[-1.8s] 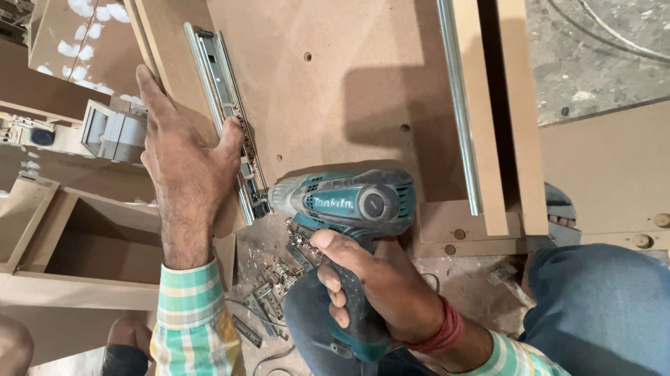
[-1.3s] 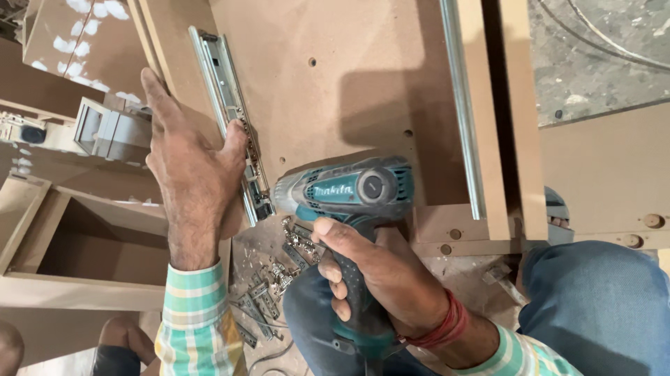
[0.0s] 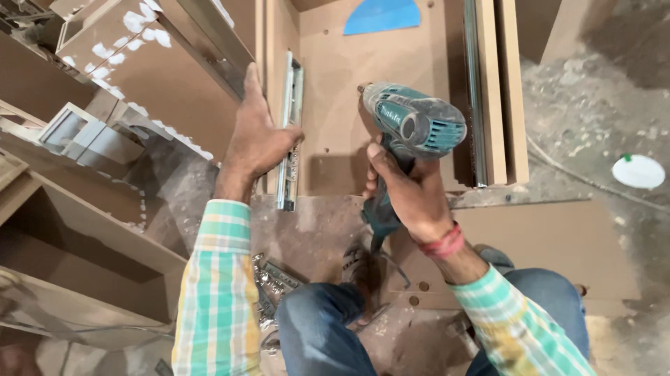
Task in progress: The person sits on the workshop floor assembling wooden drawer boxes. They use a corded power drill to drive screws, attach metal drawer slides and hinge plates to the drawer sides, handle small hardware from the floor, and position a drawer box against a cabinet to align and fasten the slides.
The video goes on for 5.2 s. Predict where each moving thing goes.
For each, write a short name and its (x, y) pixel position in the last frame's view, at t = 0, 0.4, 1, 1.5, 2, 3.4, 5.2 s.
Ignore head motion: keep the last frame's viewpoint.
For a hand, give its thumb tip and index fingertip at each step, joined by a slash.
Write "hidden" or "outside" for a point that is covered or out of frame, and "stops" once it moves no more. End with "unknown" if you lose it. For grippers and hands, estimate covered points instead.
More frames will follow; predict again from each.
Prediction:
teal Makita corded drill: (406, 136) (413, 117) (463, 149) (489, 167) hidden (412, 128) hidden
metal drawer slide: (290, 134) (304, 145) (303, 347) (266, 317) (235, 302) stops
left hand: (296, 129)/(245, 64) (310, 158)/(277, 123) (297, 350)/(294, 347) (268, 322)/(269, 321) (310, 331)/(305, 326) (413, 178)/(392, 142) unknown
right hand: (374, 149)/(372, 145) (383, 134)/(384, 138) (416, 135)/(418, 136) (461, 132)/(458, 136) unknown

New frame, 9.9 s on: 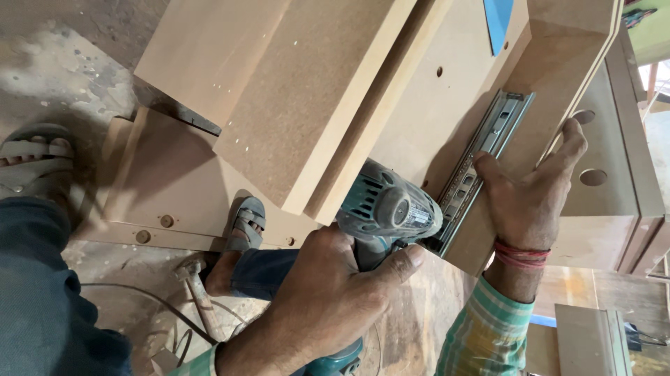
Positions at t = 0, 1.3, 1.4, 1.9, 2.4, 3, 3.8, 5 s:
teal Makita corded drill: (384, 217) (378, 216) (380, 215) (368, 205) (397, 167) (411, 163) (408, 162) (466, 88)
metal drawer slide: (476, 171) (480, 169) (480, 169) (486, 170) (499, 168) (478, 186) (473, 188) (498, 197)
left hand: (412, 262)/(394, 281) (419, 256)/(406, 250) (423, 253)/(403, 250) (395, 259)/(362, 241) (441, 200)/(427, 168) (438, 205)/(404, 181) (436, 203)/(374, 180) (518, 122)/(493, 142)
right hand: (481, 162)/(565, 123) (481, 162)/(567, 125) (480, 159)/(567, 124) (477, 156)/(569, 118) (480, 156)/(573, 117) (438, 230)/(531, 198) (447, 214)/(536, 181) (459, 202)/(550, 169)

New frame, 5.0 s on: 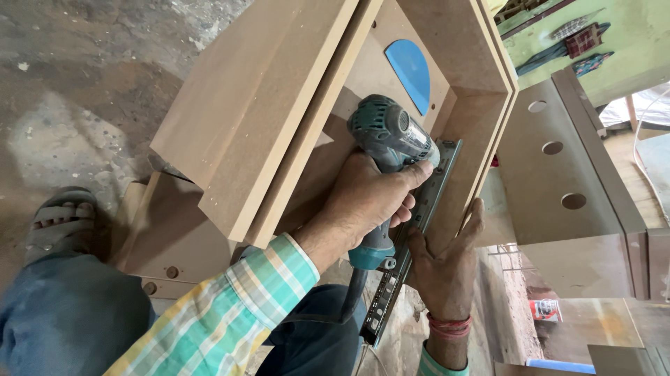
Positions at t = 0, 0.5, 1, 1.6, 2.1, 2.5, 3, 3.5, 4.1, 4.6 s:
teal Makita corded drill: (389, 146) (391, 141) (396, 137) (390, 128) (389, 130) (389, 130) (387, 132) (390, 132) (386, 141) (373, 128)
left hand: (430, 167)/(417, 183) (432, 162)/(418, 178) (427, 162)/(413, 176) (433, 154)/(413, 175) (429, 158)/(410, 179) (430, 160)/(411, 181) (428, 164)/(412, 181) (429, 166)/(411, 184) (422, 172)/(412, 182) (412, 155)/(403, 165)

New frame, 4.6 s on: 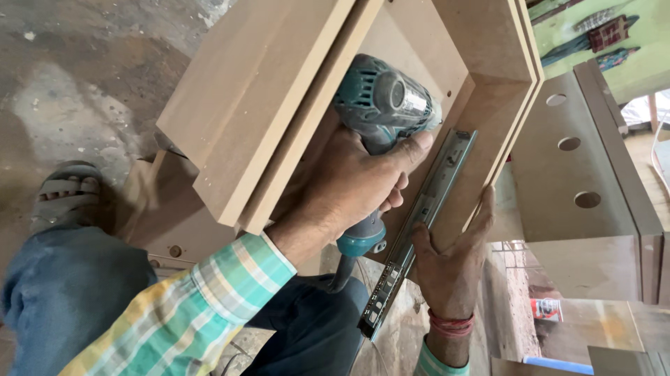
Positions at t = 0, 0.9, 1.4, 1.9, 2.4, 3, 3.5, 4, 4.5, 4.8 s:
teal Makita corded drill: (385, 113) (392, 104) (391, 103) (392, 101) (389, 112) (388, 183) (370, 199) (365, 196) (359, 186) (352, 186)
metal drawer slide: (423, 219) (414, 224) (417, 217) (421, 219) (432, 204) (456, 169) (443, 198) (438, 202) (426, 199) (423, 200)
left hand: (426, 143)/(415, 154) (430, 133)/(416, 145) (430, 129)/(414, 149) (432, 131)/(417, 149) (423, 145)/(411, 136) (417, 214)/(407, 211) (403, 223)/(392, 229) (402, 221)/(391, 236) (395, 212)/(382, 232) (390, 212)/(377, 231)
right hand: (417, 228)/(493, 190) (444, 157)/(441, 141) (446, 154)/(442, 134) (427, 215)/(498, 150) (447, 167)/(500, 151) (460, 166)/(506, 162) (455, 167)/(506, 160) (452, 166)/(500, 162) (444, 160)/(490, 160) (443, 161)/(489, 159)

